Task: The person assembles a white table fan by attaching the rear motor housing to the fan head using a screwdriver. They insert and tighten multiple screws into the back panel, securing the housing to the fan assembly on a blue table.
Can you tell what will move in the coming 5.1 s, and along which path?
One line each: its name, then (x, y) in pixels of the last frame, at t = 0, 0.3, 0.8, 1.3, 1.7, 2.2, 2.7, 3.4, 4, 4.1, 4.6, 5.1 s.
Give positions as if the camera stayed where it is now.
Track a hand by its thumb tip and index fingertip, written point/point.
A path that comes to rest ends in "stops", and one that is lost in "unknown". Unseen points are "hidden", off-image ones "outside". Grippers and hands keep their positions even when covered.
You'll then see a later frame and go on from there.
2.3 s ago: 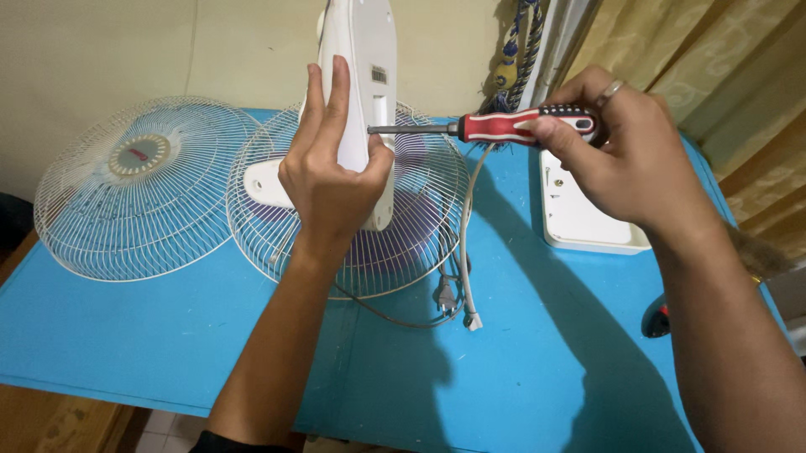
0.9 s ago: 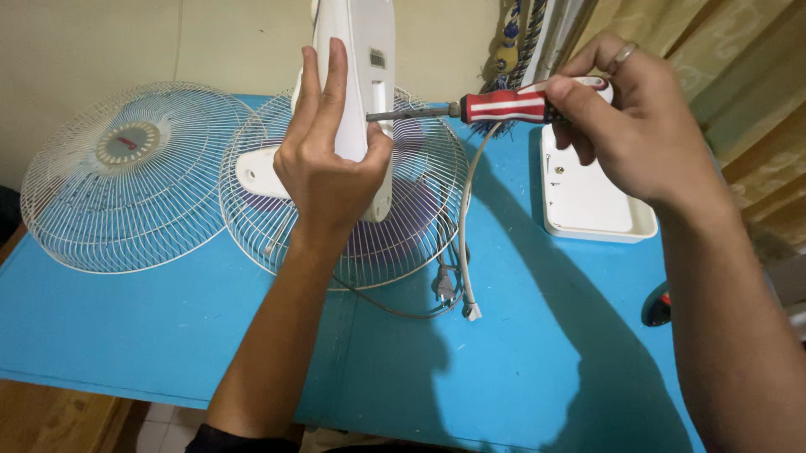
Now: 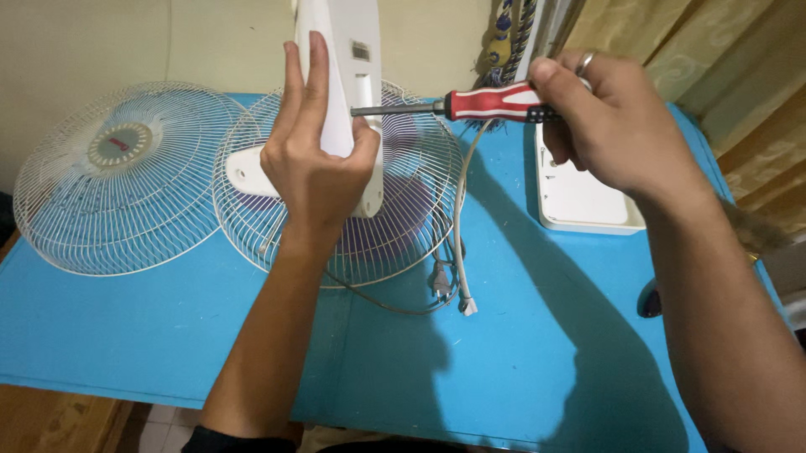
stars-and-stripes screwdriver: (476, 106) (478, 103) (476, 103) (476, 100) (474, 103) (477, 97) (500, 102) (323, 92) (232, 172) (232, 188) (243, 200) (365, 165)
white table fan base: (344, 88) (346, 89) (345, 89) (346, 91) (344, 90) (346, 89) (352, 95) (185, 110) (229, 198) (232, 209) (216, 205) (193, 252)
left hand: (353, 124)/(316, 39) (355, 124)/(316, 46) (354, 125)/(316, 41) (354, 126)/(317, 47) (355, 126)/(316, 47) (358, 129)/(321, 50) (356, 128)/(316, 53) (141, 130)/(83, 86) (188, 207)/(205, 199) (176, 213)/(202, 205) (210, 214)/(162, 192) (331, 181)/(317, 149)
right hand: (547, 71)/(552, 118) (541, 91)/(548, 74) (544, 72)/(551, 105) (536, 86)/(547, 75) (534, 85)/(543, 94) (542, 63)/(549, 91) (566, 82)/(562, 92) (376, 108)/(371, 101) (258, 187)/(272, 166) (252, 203)/(264, 178) (269, 224)/(271, 192) (386, 176)/(402, 147)

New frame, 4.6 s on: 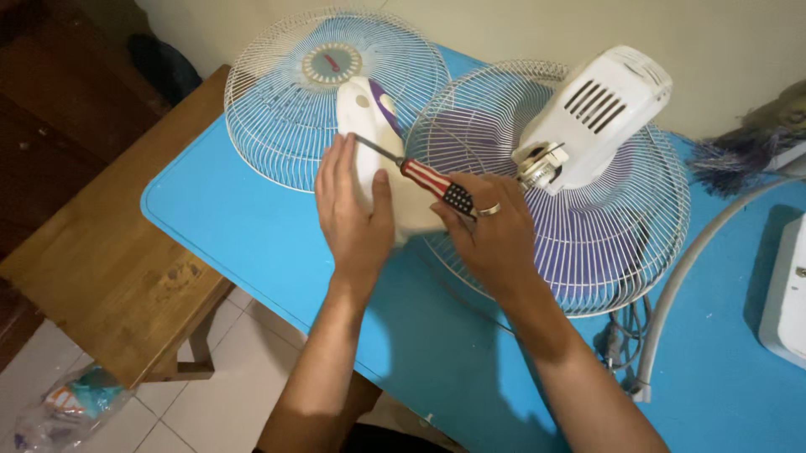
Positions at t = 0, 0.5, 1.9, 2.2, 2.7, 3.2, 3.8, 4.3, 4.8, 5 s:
stars-and-stripes screwdriver: (421, 175) (568, 188) outside outside outside outside (706, 262) (610, 254) (423, 193) (416, 196)
white table fan base: (374, 161) (340, 197) (340, 197) (340, 197) (340, 197) (340, 197) (340, 197) (363, 174) (361, 197) (378, 199)
small metal screw: hidden hidden (730, 254) (732, 252) outside outside (692, 218) (567, 222) hidden hidden
left hand: (379, 173)/(349, 139) (518, 189)/(524, 153) (713, 244)/(739, 233) (729, 257)/(729, 250) (798, 243)/(802, 234) (803, 209)/(805, 201) (681, 220)/(702, 203) (477, 191)/(486, 174) (328, 176)/(354, 163) (339, 176)/(351, 157)
right hand: (432, 206)/(451, 178) (586, 209)/(623, 184) outside outside outside outside (684, 228)/(675, 210) (571, 227)/(565, 219) (400, 204)/(400, 197) (389, 205)/(392, 191)

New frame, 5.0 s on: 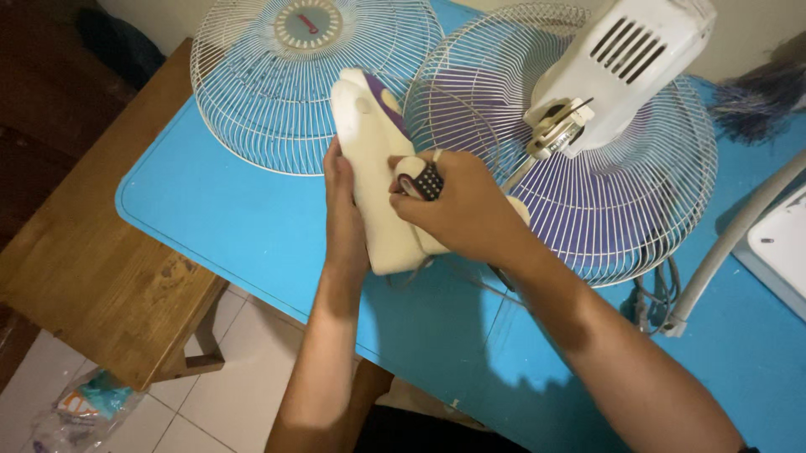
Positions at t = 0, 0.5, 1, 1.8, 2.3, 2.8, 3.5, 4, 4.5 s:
stars-and-stripes screwdriver: (426, 185) (560, 185) (752, 212) (755, 188) (618, 227) (604, 226) (609, 222) (603, 222) (614, 214)
white table fan base: (380, 174) (458, 107) (695, 67) (612, 147) (555, 169) (538, 165) (538, 160) (542, 164) (545, 165)
left hand: (335, 160)/(348, 133) (476, 132)/(459, 66) (723, 162)/outside (596, 214)/(648, 132) (559, 237)/(567, 200) (546, 210)/(549, 189) (546, 210)/(543, 187) (549, 212)/(549, 196) (550, 209)/(552, 195)
right hand: (395, 198)/(397, 179) (525, 142)/(527, 130) outside/(795, 124) (703, 176)/(728, 137) (576, 218)/(592, 205) (563, 219)/(574, 202) (567, 220)/(576, 210) (568, 223)/(571, 215) (572, 211)/(580, 206)

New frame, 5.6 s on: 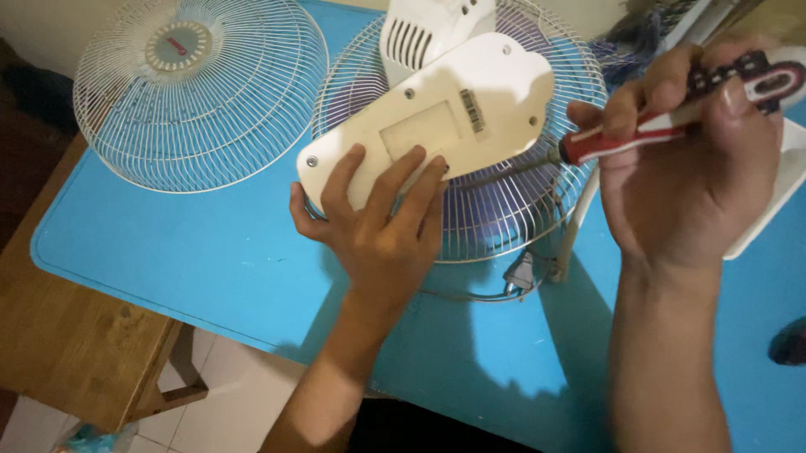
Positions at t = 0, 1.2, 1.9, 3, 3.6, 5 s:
stars-and-stripes screwdriver: (617, 138) (617, 151) (596, 207) (574, 162) (557, 163) (563, 160)
right hand: (734, 106)/(711, 99) (718, 130)/(700, 112) (613, 239)/(656, 157) (608, 183)/(671, 109) (605, 168)/(660, 97) (592, 154)/(681, 111)

